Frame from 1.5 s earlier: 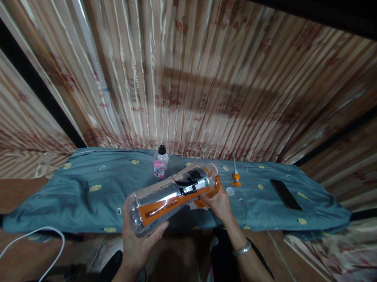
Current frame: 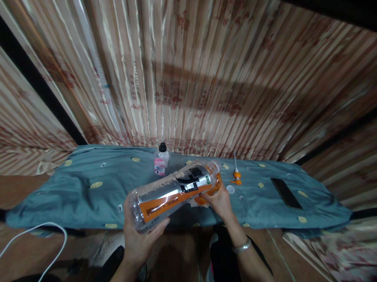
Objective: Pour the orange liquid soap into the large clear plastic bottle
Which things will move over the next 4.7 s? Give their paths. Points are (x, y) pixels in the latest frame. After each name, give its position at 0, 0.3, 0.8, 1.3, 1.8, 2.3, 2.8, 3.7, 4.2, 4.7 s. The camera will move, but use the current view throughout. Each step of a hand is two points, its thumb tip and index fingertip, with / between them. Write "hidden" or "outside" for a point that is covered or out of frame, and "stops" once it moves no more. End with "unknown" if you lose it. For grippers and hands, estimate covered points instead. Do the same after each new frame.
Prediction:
left hand: (166, 212)/(138, 192) (166, 212)/(138, 192) (166, 213)/(139, 193) (167, 211)/(140, 191) (168, 210)/(147, 194) (166, 213)/(144, 193) (168, 210)/(147, 197) (166, 211)/(138, 191) stops

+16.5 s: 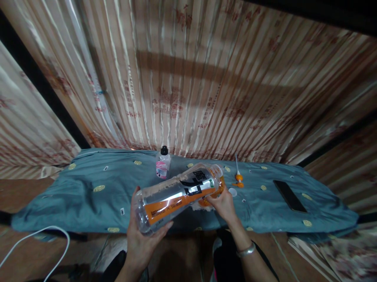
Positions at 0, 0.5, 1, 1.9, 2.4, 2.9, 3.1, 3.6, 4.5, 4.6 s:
large clear plastic bottle with orange label: (178, 197) (177, 198) (177, 198) (174, 199) (173, 199) stops
left hand: (170, 216)/(139, 188) (170, 215)/(139, 190) (170, 214)/(140, 188) (167, 215)/(156, 203) (164, 212)/(148, 198) (163, 213)/(138, 192) (163, 213)/(136, 192) (163, 214)/(131, 191) stops

